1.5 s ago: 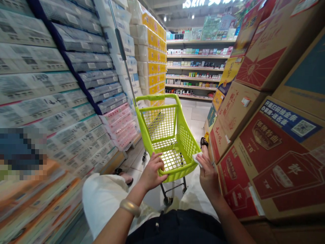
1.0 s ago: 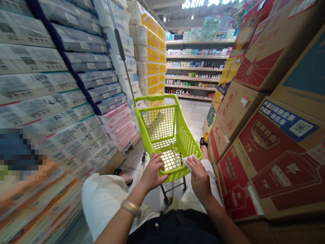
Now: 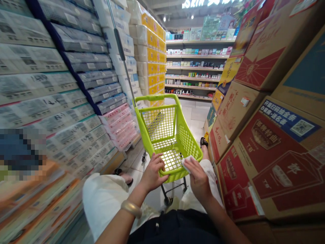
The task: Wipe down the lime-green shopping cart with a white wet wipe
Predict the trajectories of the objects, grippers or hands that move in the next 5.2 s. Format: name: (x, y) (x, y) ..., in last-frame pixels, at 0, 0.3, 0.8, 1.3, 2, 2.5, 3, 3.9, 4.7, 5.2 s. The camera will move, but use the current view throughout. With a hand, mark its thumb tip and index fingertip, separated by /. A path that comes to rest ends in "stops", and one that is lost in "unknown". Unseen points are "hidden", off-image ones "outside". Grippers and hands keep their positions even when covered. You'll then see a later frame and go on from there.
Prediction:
lime-green shopping cart: (167, 138) (167, 139) (166, 138) (166, 139) (167, 138) (167, 138) (167, 138) (163, 142) (162, 144) (160, 145)
white wet wipe: (187, 162) (194, 158) (197, 158) (193, 160) (180, 164) (189, 160) (189, 164) (180, 157) (174, 162) (174, 158)
left hand: (166, 174)/(164, 174) (165, 174)/(163, 174) (165, 173)/(163, 174) (166, 174)/(163, 174) (166, 174)/(163, 174) (166, 174)/(163, 174) (162, 174)/(160, 174) (173, 186)/(168, 180) (168, 192)/(162, 191) (168, 193)/(161, 192)
right hand: (192, 170)/(182, 163) (197, 166)/(188, 158) (201, 165)/(193, 157) (197, 168)/(188, 160) (185, 172)/(175, 165) (193, 167)/(184, 160) (193, 165)/(186, 163) (185, 166)/(174, 163) (179, 170)/(169, 170) (180, 165)/(171, 165)

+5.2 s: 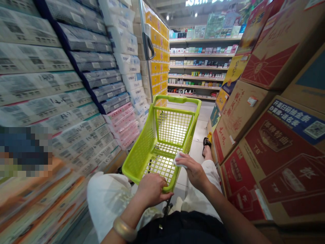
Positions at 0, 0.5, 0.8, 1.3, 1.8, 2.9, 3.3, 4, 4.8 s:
white wet wipe: (179, 158) (178, 158) (173, 175) (173, 174) (173, 179) (173, 181) (178, 167) (171, 175) (168, 164)
left hand: (172, 194)/(164, 193) (171, 194)/(164, 193) (171, 194)/(164, 191) (172, 195)/(164, 193) (173, 195)/(165, 192) (169, 195)/(166, 192) (169, 196)/(165, 195) (160, 204)/(157, 201) (170, 180)/(165, 176)
right hand: (184, 165)/(176, 166) (183, 164)/(173, 162) (179, 185)/(168, 184) (180, 183)/(170, 182) (179, 189)/(170, 189) (179, 195)/(170, 193) (183, 177)/(173, 176) (178, 184)/(168, 183) (177, 170)/(165, 166)

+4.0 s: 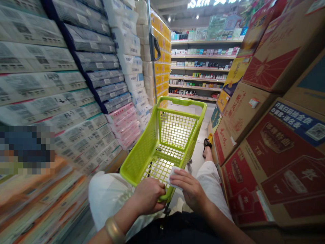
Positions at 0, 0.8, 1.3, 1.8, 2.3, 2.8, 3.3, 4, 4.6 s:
lime-green shopping cart: (165, 147) (162, 149) (162, 149) (166, 149) (172, 150) stops
white wet wipe: (174, 175) (171, 164) (180, 156) (182, 153) (171, 165) (175, 163) (185, 157) (176, 162) (185, 156)
left hand: (162, 204)/(159, 201) (172, 180)/(167, 176) (169, 179)/(167, 179) (165, 176)/(163, 177) (166, 180)/(165, 179) (166, 178)/(166, 178) stops
right hand: (181, 184)/(170, 183) (179, 170)/(167, 166) (184, 165)/(172, 160) (185, 164)/(174, 156) (178, 173)/(166, 168) (182, 170)/(170, 164) (188, 166)/(177, 158) (181, 170)/(170, 164) (188, 165)/(177, 158)

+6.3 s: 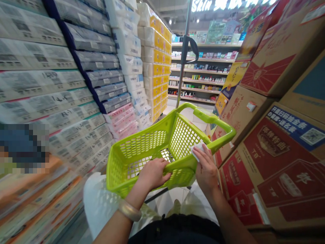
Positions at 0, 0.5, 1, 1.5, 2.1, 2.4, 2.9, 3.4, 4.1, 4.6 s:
white wet wipe: (197, 150) (188, 155) (185, 155) (179, 158) (194, 151) (183, 155) (194, 148) (187, 151) (193, 148) (192, 149)
left hand: (171, 172)/(170, 165) (171, 173)/(169, 169) (169, 172)/(168, 169) (171, 172)/(168, 170) (163, 172)/(170, 173) (168, 173)/(172, 174) (171, 178)/(168, 178) (169, 175)/(170, 176) (168, 176)/(168, 177) (170, 175)/(171, 173)
right hand: (198, 159)/(189, 151) (190, 163)/(180, 155) (189, 165)/(178, 157) (186, 166)/(175, 160) (195, 161)/(186, 153) (188, 164)/(178, 157) (195, 158)/(186, 150) (191, 161)/(181, 153) (195, 158)/(186, 150) (194, 158)/(185, 151)

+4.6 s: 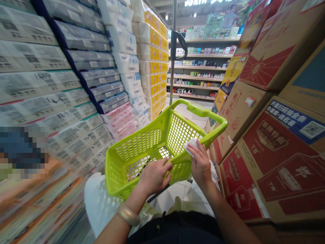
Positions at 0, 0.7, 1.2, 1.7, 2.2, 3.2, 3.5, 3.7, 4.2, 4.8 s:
lime-green shopping cart: (165, 148) (166, 148) (167, 147) (168, 146) stops
white wet wipe: (190, 146) (193, 146) (199, 142) (203, 143) (197, 145) (206, 147) (208, 146) (223, 145) (228, 145) (209, 154)
left hand: (169, 174)/(170, 171) (170, 172)/(172, 159) (170, 166)/(172, 159) (159, 162)/(160, 154) (197, 160)/(194, 150) (186, 160)/(187, 151) (186, 157)/(186, 151) (184, 157)/(185, 152) (181, 155)/(181, 153) (177, 156)/(175, 157)
right hand: (193, 156)/(184, 149) (194, 155)/(184, 148) (200, 151)/(190, 144) (205, 152)/(196, 144) (202, 152)/(193, 145) (210, 156)/(199, 150) (212, 155)/(202, 148) (222, 153)/(212, 148) (228, 154)/(220, 148) (215, 164)/(205, 159)

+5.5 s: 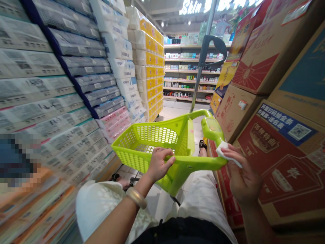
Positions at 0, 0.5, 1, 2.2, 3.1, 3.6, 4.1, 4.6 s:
white wet wipe: (226, 152) (214, 158) (205, 166) (149, 169) (178, 167) (172, 177) (207, 151) (197, 147)
left hand: (175, 157)/(173, 160) (172, 149)/(171, 157) (160, 144)/(159, 156) (166, 190)/(154, 154) (159, 191)/(160, 170) (148, 174)/(156, 172) (170, 173)/(170, 156) (189, 165)/(178, 156)
right hand: (229, 162)/(224, 156) (218, 168)/(211, 164) (212, 175)/(201, 170) (160, 180)/(151, 178) (185, 175)/(173, 173) (183, 195)/(171, 190) (208, 165)/(201, 156) (200, 154)/(192, 148)

